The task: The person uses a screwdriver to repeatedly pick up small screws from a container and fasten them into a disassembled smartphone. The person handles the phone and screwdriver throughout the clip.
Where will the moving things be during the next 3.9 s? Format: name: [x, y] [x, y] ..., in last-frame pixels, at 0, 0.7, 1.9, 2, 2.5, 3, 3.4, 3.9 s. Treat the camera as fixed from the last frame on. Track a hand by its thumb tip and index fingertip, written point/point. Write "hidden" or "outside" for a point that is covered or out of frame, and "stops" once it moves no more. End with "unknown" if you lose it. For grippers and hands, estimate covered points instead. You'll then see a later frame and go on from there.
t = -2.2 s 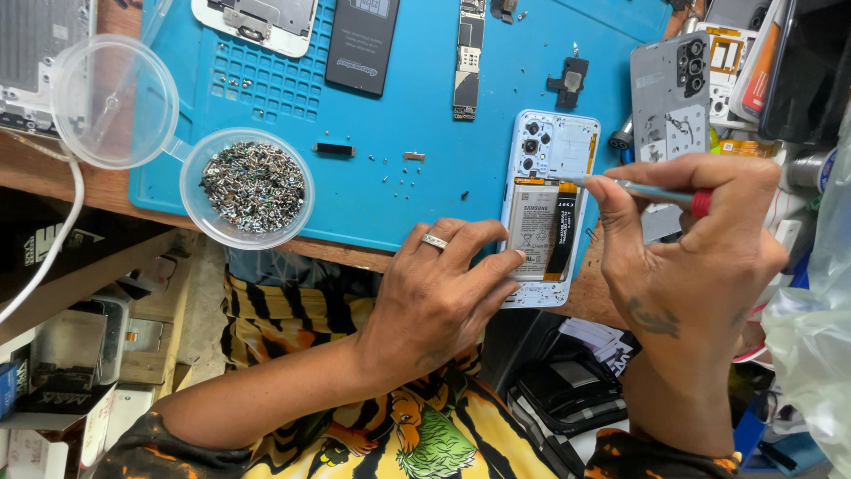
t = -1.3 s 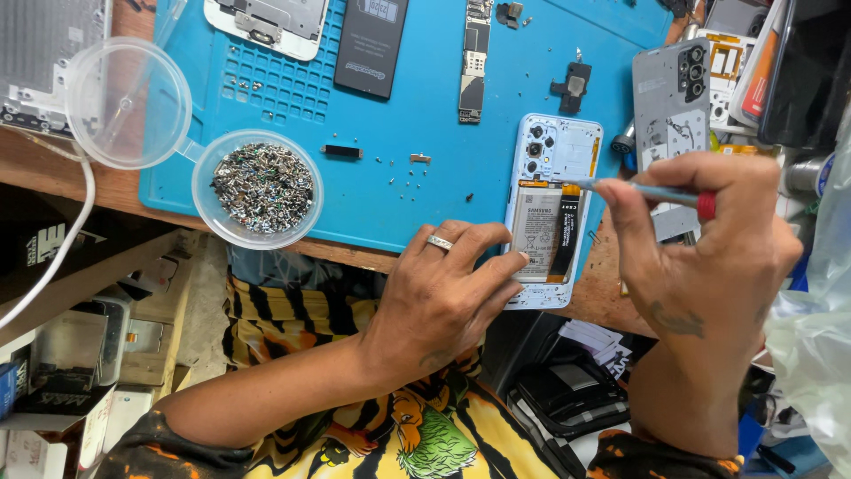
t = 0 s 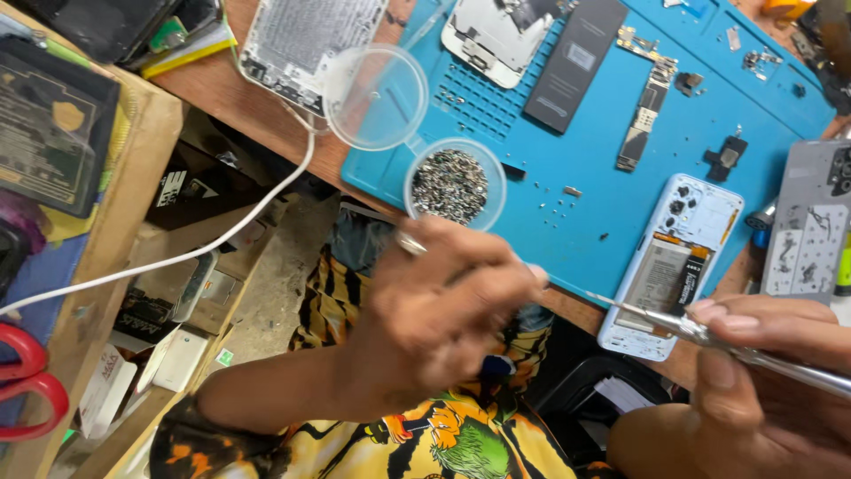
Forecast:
silver precision screwdriver with red cap: [729, 349] [609, 265] [649, 226] [645, 230] [647, 227] [651, 221] [651, 237] [681, 322]
tiny metal screw: hidden hidden [516, 200] [513, 206] [516, 208] [521, 205] [504, 216] [527, 295]
left hand: [502, 301]/[526, 279] [473, 368]/[496, 361] [464, 341]/[455, 322] [463, 273]/[454, 234] [486, 214]/[480, 192] [484, 213]/[493, 185] [494, 222]/[497, 196] [515, 304]/[510, 281]
right hand: [690, 310]/[777, 307] [576, 251]/[663, 242] [624, 238]/[718, 226] [624, 238]/[717, 222] [630, 231]/[728, 211] [636, 224]/[737, 201] [649, 236]/[755, 212] [670, 316]/[777, 306]

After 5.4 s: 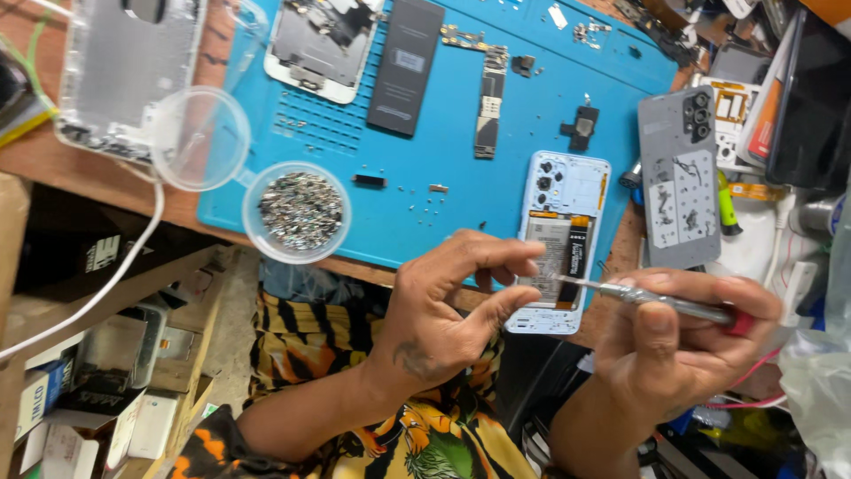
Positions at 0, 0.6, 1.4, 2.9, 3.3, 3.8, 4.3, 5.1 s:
silver precision screwdriver with red cap: [660, 301] [667, 245] [633, 219] [625, 220] [693, 272] [471, 269] [441, 233] [469, 230]
tiny metal screw: [556, 275] [583, 210] hidden hidden hidden hidden hidden hidden
left hand: [526, 303]/[529, 255] [531, 302]/[545, 276] [523, 304]/[539, 276] [524, 304]/[536, 280] [522, 356]/[526, 345] [312, 246]/[286, 231] [326, 241]/[300, 221] [321, 237]/[288, 210]
right hand: [659, 306]/[720, 294] [629, 237]/[709, 230] [590, 223]/[641, 187] [593, 207]/[656, 210] [647, 282]/[686, 283] [446, 261]/[510, 256] [417, 229]/[473, 217] [455, 230]/[513, 209]

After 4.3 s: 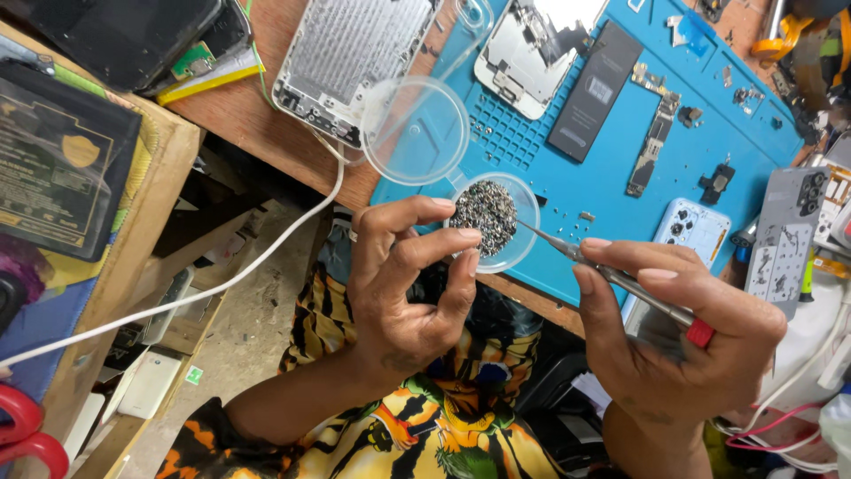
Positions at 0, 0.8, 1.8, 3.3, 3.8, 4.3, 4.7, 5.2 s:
silver precision screwdriver with red cap: [620, 278] [645, 280] [685, 296] [767, 323] [759, 306] [754, 285] stops
tiny metal screw: hidden [512, 229] [537, 264] [681, 270] [673, 259] hidden hidden hidden
left hand: [471, 252]/[470, 233] [481, 251]/[475, 222] [522, 284]/[530, 262] [613, 360]/[637, 336] [609, 361]/[632, 334] [592, 380]/[622, 339] [589, 370]/[615, 338] [591, 371]/[619, 338]
right hand: [582, 265]/[674, 275] [618, 274]/[718, 276] [658, 288]/[761, 291] [726, 313]/[825, 330] [714, 287]/[804, 306] [716, 276]/[786, 265] [728, 274]/[771, 252] [737, 275]/[773, 260]

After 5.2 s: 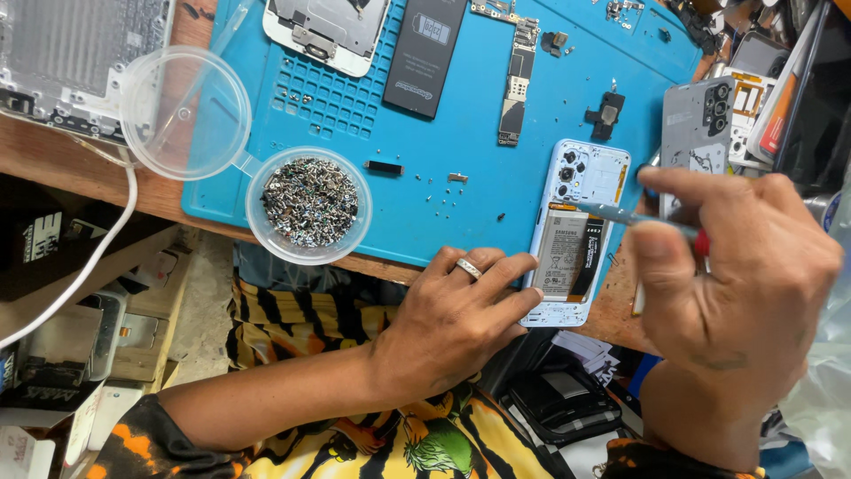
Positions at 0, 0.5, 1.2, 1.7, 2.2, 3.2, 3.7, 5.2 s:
silver precision screwdriver with red cap: [638, 220] [646, 221] [651, 221] [638, 219] [595, 292] [460, 264] [473, 256] [501, 253]
left hand: [515, 335]/[533, 297] [518, 333]/[534, 296] [519, 332]/[532, 296] [523, 330]/[531, 297] [504, 381]/[497, 366] [328, 260]/[297, 235] [324, 257]/[291, 233] [349, 253]/[330, 203]
right hand: [627, 211]/[657, 188] [625, 195]/[655, 185] [614, 207]/[646, 198] [604, 205]/[664, 210] [558, 286]/[644, 301] [425, 251]/[491, 258] [437, 246]/[505, 245] [480, 243]/[549, 244]

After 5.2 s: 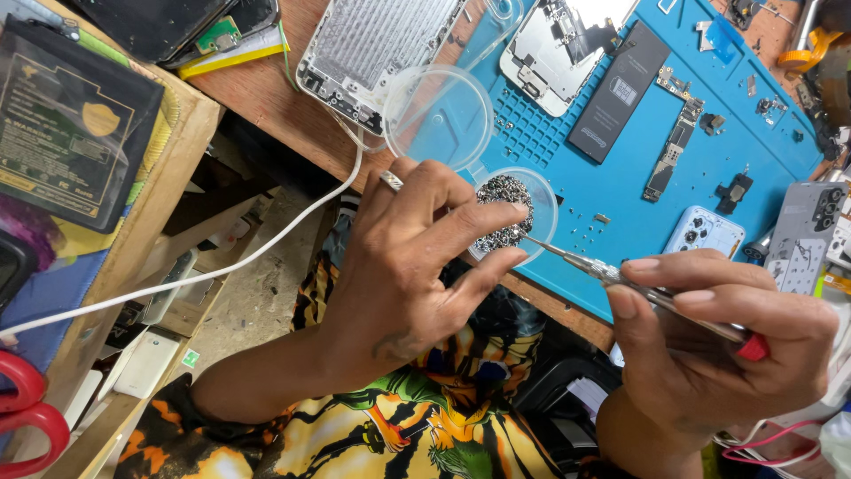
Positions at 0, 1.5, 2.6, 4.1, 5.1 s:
silver precision screwdriver with red cap: [649, 293] [696, 350] [847, 304] [842, 265] outside
tiny metal screw: [524, 234] [567, 291] [763, 245] [766, 232] hidden
left hand: [512, 260]/[518, 213] [537, 304]/[560, 289] [643, 361]/[670, 336] [633, 357]/[655, 333] [636, 358]/[653, 333]
right hand: [626, 279]/[706, 295] [676, 337]/[755, 361] [812, 289]/outside [836, 245]/outside [848, 241]/outside

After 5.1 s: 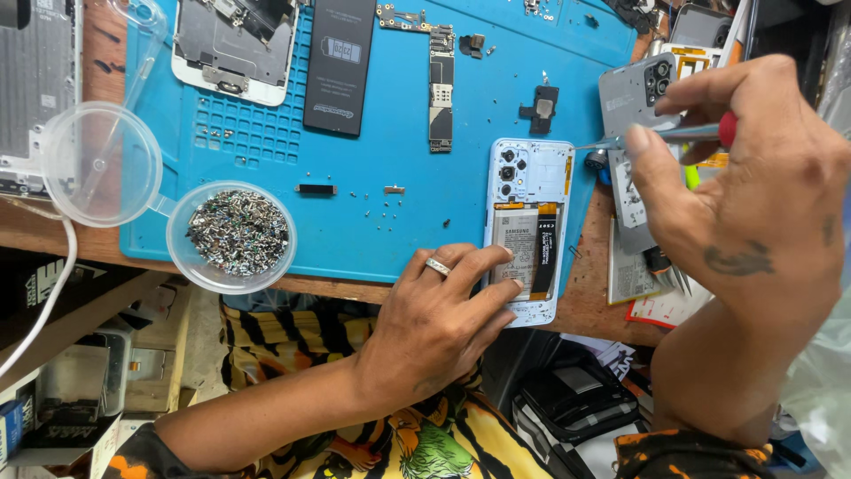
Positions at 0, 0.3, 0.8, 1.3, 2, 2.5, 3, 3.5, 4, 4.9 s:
silver precision screwdriver with red cap: [661, 136] [660, 147] [659, 154] [662, 152] [669, 142] [658, 150] [709, 174] [396, 312] [352, 288] [349, 288]
left hand: [508, 321]/[513, 291] [509, 321]/[513, 291] [509, 321]/[513, 291] [509, 321]/[514, 291] [510, 322]/[514, 292] [510, 322]/[511, 293] [498, 334]/[504, 303] [265, 333]/[233, 331] [261, 302]/[205, 273] [266, 300]/[207, 271]
right hand: [646, 132]/[687, 117] [648, 128]/[680, 127] [654, 126]/[682, 106] [641, 134]/[683, 128] [650, 143]/[695, 133] [618, 150]/[690, 130] [628, 179]/[704, 175] [377, 302]/[434, 315] [335, 278]/[363, 287] [330, 277]/[353, 277]

